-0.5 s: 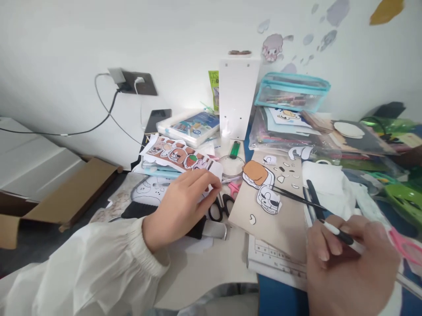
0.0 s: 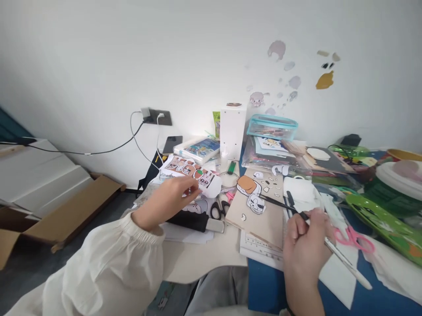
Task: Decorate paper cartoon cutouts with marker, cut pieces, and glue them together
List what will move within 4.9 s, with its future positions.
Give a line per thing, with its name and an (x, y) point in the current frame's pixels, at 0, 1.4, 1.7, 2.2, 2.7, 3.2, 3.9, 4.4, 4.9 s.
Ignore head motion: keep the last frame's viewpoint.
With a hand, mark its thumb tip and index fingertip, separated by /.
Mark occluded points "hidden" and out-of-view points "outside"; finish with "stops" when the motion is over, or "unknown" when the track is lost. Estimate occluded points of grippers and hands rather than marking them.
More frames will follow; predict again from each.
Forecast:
white marker with black grip: (328, 243) (254, 231) (246, 228) (230, 211) (190, 201) (196, 201) stops
white marker cap: hidden (208, 213) (208, 218) (204, 207) (171, 204) (178, 204) stops
left hand: (200, 190)/(196, 197) (207, 216)/(210, 211) (209, 221)/(217, 214) (203, 207)/(207, 205) (179, 202)/(186, 200) (174, 197)/(173, 191) (171, 201)/(177, 197) (168, 203)/(174, 198) (167, 204)/(173, 198)
right hand: (315, 207)/(310, 222) (235, 207)/(229, 223) (221, 206)/(221, 225) (219, 216)/(223, 216) (285, 252)/(279, 249) (244, 221)/(244, 216) (242, 223)/(245, 220) (248, 226)/(245, 224) (246, 226)/(248, 225)

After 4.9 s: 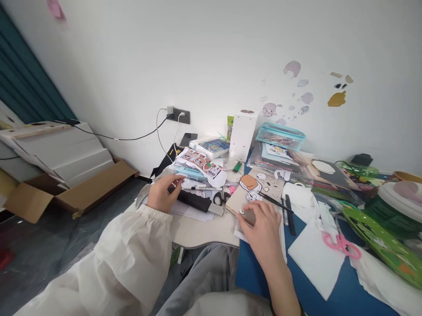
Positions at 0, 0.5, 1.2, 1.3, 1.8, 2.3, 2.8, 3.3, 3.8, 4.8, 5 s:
small curved paper piece with black outline: (241, 212) (248, 214) (294, 247) (295, 247) (289, 247) (280, 248) (277, 254) (277, 254) (280, 249) (284, 252) (284, 253)
black-and-white cartoon face cutout: (254, 197) (254, 197) (254, 197) (254, 197) (260, 205) (283, 234) (286, 244) (285, 245) (284, 247) stops
left hand: (180, 182)/(185, 179) (184, 183)/(189, 182) (253, 193)/(249, 188) (254, 193)/(249, 188) (261, 196)/(255, 189) (281, 230)/(267, 230) (282, 246)/(291, 249) (278, 246)/(290, 246) (283, 252)/(285, 243) (288, 256)/(287, 246) (287, 256)/(286, 246)
right hand: (242, 213)/(244, 213) (250, 217)/(253, 220) (296, 253)/(299, 256) (297, 254)/(300, 256) (291, 252)/(294, 256) (286, 255)/(285, 258) (285, 263)/(285, 267) (282, 263)/(284, 267) (284, 267)/(287, 263) (289, 260)/(277, 264) (290, 260)/(277, 269)

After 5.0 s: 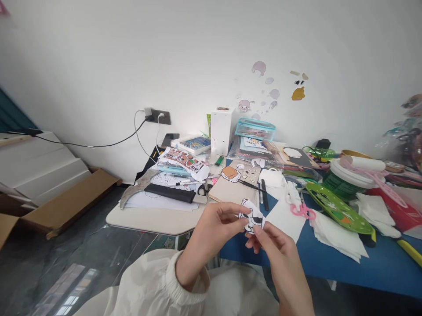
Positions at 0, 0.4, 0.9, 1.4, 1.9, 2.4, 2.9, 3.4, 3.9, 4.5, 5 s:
small curved paper piece with black outline: (251, 220) (250, 221) (250, 221) (250, 221) (250, 221) (249, 220) (251, 226) (250, 223) (250, 224) (253, 229) (252, 235)
black-and-white cartoon face cutout: (253, 217) (252, 217) (252, 217) (252, 218) (252, 218) (252, 219) (253, 222) (252, 221) (252, 220) (256, 223) (257, 225)
left hand: (251, 221)/(252, 214) (250, 221)/(252, 216) (250, 221)/(252, 216) (249, 223)/(252, 218) (249, 224)/(252, 218) (249, 223)/(250, 215) (250, 227)/(252, 218) (250, 225)/(252, 218) (248, 225)/(252, 220) (245, 232)/(246, 212) (254, 242)/(247, 245)
right hand: (254, 224)/(248, 235) (251, 228)/(248, 236) (250, 227)/(245, 232) (251, 227)/(246, 232) (251, 228)/(246, 231) (255, 238)/(261, 224) (258, 239)/(256, 236) (255, 231)/(252, 234) (250, 230)/(246, 229) (255, 235)/(250, 229) (253, 239)/(249, 228)

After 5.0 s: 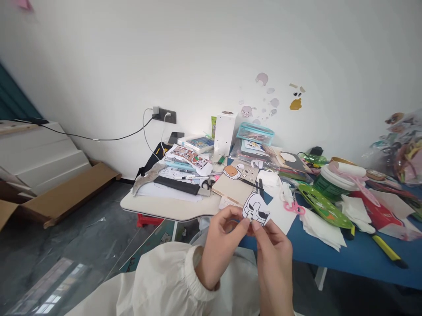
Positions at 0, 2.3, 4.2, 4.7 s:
small curved paper piece with black outline: (252, 217) (218, 205) (197, 192) (198, 192)
black-and-white cartoon face cutout: (256, 210) (224, 201) (205, 192) (206, 192)
left hand: (254, 219)/(248, 223) (221, 204)/(215, 209) (200, 191)/(195, 199) (200, 191)/(195, 198)

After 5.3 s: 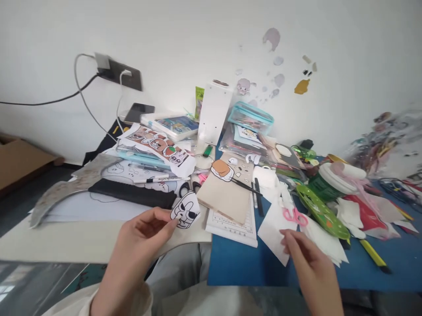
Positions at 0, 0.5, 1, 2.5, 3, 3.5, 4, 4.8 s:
small curved paper piece with black outline: (179, 218) (180, 220) (208, 252) (218, 244) (218, 240) (230, 245) (241, 255) (235, 259)
black-and-white cartoon face cutout: (186, 210) (186, 213) (216, 248) (238, 202) stops
tiny white paper piece: hidden hidden hidden hidden (244, 177) (243, 240) (243, 256) (246, 269)
left hand: (180, 222)/(170, 226) (185, 222)/(174, 228) (217, 254)/(203, 260) (226, 244)/(219, 252) (223, 240)/(217, 249) (234, 247)/(230, 252) (249, 259)/(243, 264) (238, 265)/(234, 257)
right hand: (285, 234)/(279, 234) (290, 213)/(290, 215) (218, 248)/(217, 251) (236, 201)/(241, 207) (243, 179)/(244, 178) (252, 238)/(251, 245) (246, 254)/(245, 262) (247, 262)/(248, 275)

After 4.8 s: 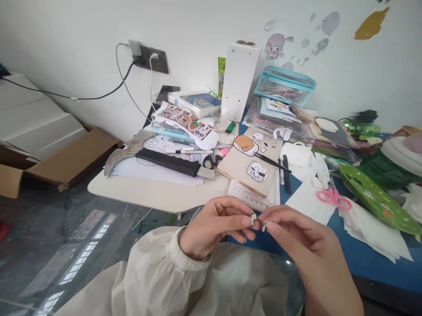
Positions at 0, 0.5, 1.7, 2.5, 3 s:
small curved paper piece with black outline: (253, 218) (255, 221) (258, 217) (260, 224) (263, 229)
tiny white paper piece: (264, 227) (257, 220) (260, 214) (264, 221) (267, 227)
left hand: (256, 222)/(252, 217) (254, 222)/(256, 215) (261, 217)/(259, 211) (261, 223)/(263, 216) (264, 226)/(265, 225)
right hand: (266, 222)/(266, 233) (259, 217)/(259, 229) (260, 219)/(262, 223) (269, 229)/(266, 220) (270, 234)/(265, 227)

